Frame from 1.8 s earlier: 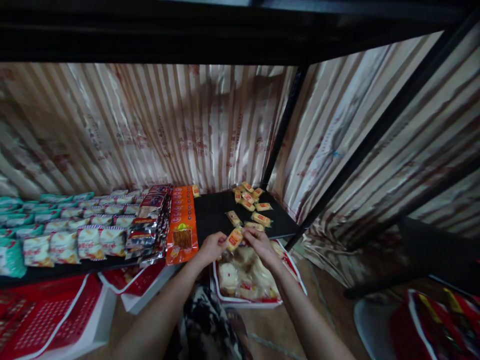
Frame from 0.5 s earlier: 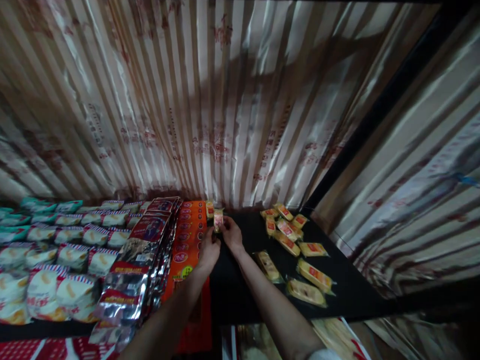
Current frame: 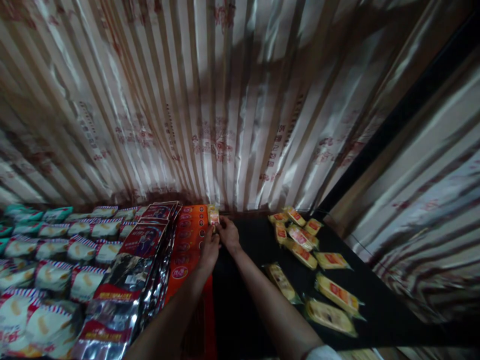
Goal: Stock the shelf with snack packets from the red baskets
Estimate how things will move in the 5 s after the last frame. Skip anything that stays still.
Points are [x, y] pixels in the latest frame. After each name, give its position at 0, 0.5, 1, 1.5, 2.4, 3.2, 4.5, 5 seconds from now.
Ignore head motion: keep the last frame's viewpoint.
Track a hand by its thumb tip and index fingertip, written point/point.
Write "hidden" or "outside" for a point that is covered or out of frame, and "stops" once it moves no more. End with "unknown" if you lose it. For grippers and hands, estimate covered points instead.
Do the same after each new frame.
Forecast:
yellow snack packet with red label: [282, 283] [282, 283] [282, 283] [282, 283] [271, 276] [255, 326] [218, 228] [215, 225]
right hand: [218, 224]/[218, 218] [216, 225]/[217, 216] [223, 234]/[220, 231] [211, 245]/[205, 244] [276, 293]/[266, 270] [263, 305]/[252, 310] [221, 231]/[220, 221] [217, 232]/[216, 221]

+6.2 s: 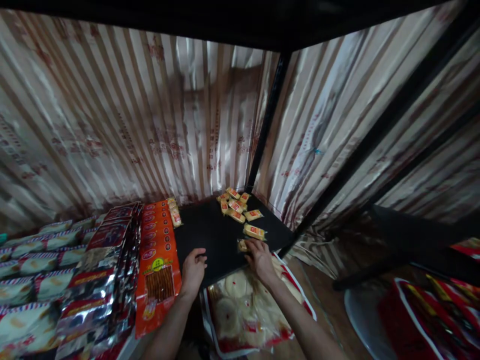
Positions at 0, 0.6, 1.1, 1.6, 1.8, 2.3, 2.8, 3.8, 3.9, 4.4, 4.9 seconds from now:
yellow snack packet with red label: [247, 245] [225, 263] [219, 258] [208, 250] [203, 243] [184, 223] [178, 218] [177, 216] [177, 216] [177, 221] [177, 221]
left hand: [202, 258]/[206, 251] [203, 271]/[207, 264] [209, 262]/[207, 254] [204, 254]/[201, 256] [200, 249]/[196, 252] [186, 244]/[182, 238] [180, 235]/[177, 228] [181, 229]/[178, 222] [180, 229]/[178, 223] [180, 232]/[177, 224] [189, 253]/[190, 246]
right hand: [249, 255]/[243, 243] [228, 271]/[223, 261] [222, 258]/[223, 258] [210, 250]/[212, 243] [201, 247]/[206, 245] [185, 226]/[185, 219] [181, 223]/[180, 216] [180, 225]/[180, 216] [180, 225]/[180, 216] [184, 226]/[184, 216] [231, 217]/[232, 210]

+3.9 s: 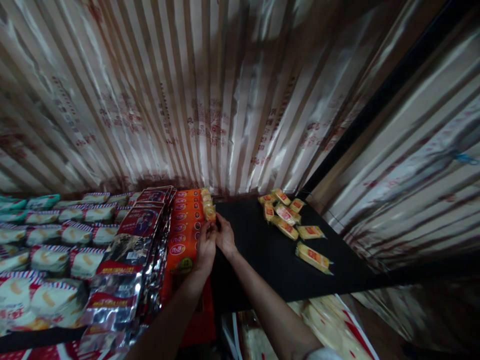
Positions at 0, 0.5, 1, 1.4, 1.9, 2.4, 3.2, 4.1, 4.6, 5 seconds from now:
yellow snack packet with red label: [285, 228] [285, 228] [278, 223] [254, 249] [241, 265] [218, 233] [212, 224] [211, 229] stops
yellow snack packet with red label: [313, 258] [313, 258] [313, 258] [313, 258] [313, 258] [313, 258] [313, 258] [313, 258] [300, 263] [244, 297]
left hand: [214, 231]/[211, 222] [214, 234]/[210, 223] [224, 268]/[226, 257] [225, 285]/[233, 282] [238, 287]/[237, 271] [216, 255]/[214, 239] [213, 247]/[213, 232] [211, 251]/[214, 239] [222, 277]/[230, 270] [238, 309]/[234, 283]
right hand: [213, 225]/[213, 213] [219, 227]/[219, 215] [281, 230]/[282, 221] [256, 248]/[256, 249] [243, 272]/[245, 265] [219, 240]/[219, 235] [216, 230]/[216, 226] [239, 237]/[238, 228] [299, 268]/[298, 255] [253, 312]/[241, 290]

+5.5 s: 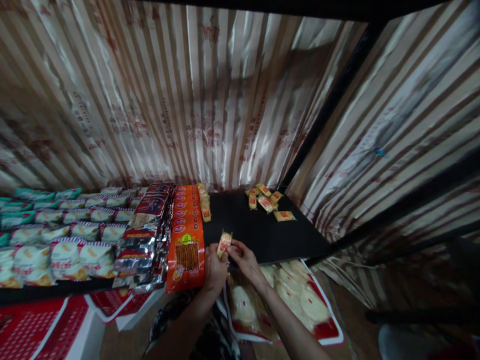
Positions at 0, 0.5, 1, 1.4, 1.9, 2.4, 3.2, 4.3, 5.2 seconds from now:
yellow snack packet with red label: [223, 245] [214, 224] [208, 218] stops
yellow snack packet with red label: [252, 201] [252, 201] [252, 201] [252, 201] [252, 201] [252, 201] [253, 198] [237, 290] [218, 238]
left hand: [222, 253]/[221, 247] [211, 241]/[210, 229] [207, 232]/[206, 220] [208, 232]/[205, 220] [210, 239]/[209, 226] [205, 228]/[203, 218] [216, 240]/[218, 232] [239, 293]/[240, 286] [213, 251]/[210, 239]
right hand: [229, 248]/[230, 242] [216, 227]/[217, 220] [212, 221]/[211, 214] [211, 221]/[212, 212] [212, 220]/[214, 212] [216, 217]/[215, 213] [250, 207]/[249, 200] [251, 308]/[250, 291] [220, 244]/[220, 239]

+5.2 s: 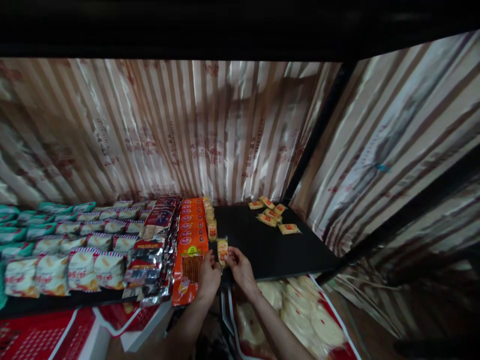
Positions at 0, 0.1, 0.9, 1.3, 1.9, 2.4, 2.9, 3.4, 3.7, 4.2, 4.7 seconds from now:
yellow snack packet with red label: [223, 250] [221, 242] [213, 233] [213, 236] [213, 236] [213, 236] [213, 236] [213, 236] [213, 236] [213, 236] hidden
yellow snack packet with shiny red label: [267, 219] [267, 219] [267, 219] [267, 219] [257, 224] [236, 265] [229, 281] [230, 274] [227, 269] [218, 247] [215, 240]
left hand: [218, 263]/[214, 250] [215, 257]/[213, 245] [212, 251]/[214, 239] [214, 253]/[217, 244] [231, 267]/[238, 260] [233, 288]/[238, 276] [226, 301]/[231, 289] [225, 291]/[229, 280] [223, 279]/[226, 272] [217, 260]/[216, 250] [212, 254]/[214, 245]
right hand: [224, 255]/[224, 250] [222, 247]/[222, 242] [216, 238]/[217, 230] [230, 228]/[227, 225] [256, 227]/[257, 222] [238, 270]/[238, 256] [232, 287]/[233, 271] [229, 281]/[233, 265] [230, 274]/[228, 262] [222, 252]/[222, 240] [219, 247]/[218, 236]

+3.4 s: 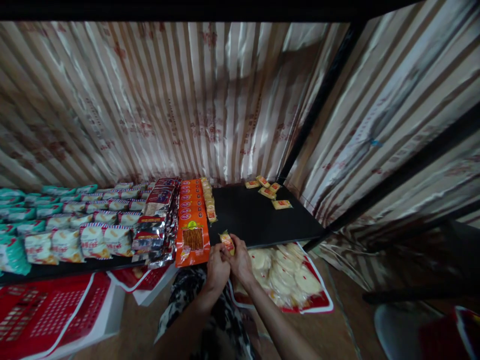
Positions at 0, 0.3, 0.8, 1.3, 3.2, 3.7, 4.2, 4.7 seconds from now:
yellow snack packet with shiny red label: [227, 242] [224, 238] [217, 220] [213, 215] stops
yellow snack packet with red label: [282, 204] [282, 204] [282, 204] [282, 204] hidden [242, 239] [230, 248] [218, 227]
left hand: [223, 256]/[226, 248] [221, 246]/[223, 241] [215, 232]/[215, 224] [211, 227]/[212, 220] [223, 242]/[229, 239] [232, 251]/[233, 244] [227, 255]/[228, 250] [216, 245]/[215, 233]
right hand: [226, 248]/[230, 235] [227, 242]/[226, 233] [220, 225]/[220, 215] [217, 221]/[216, 212] unknown

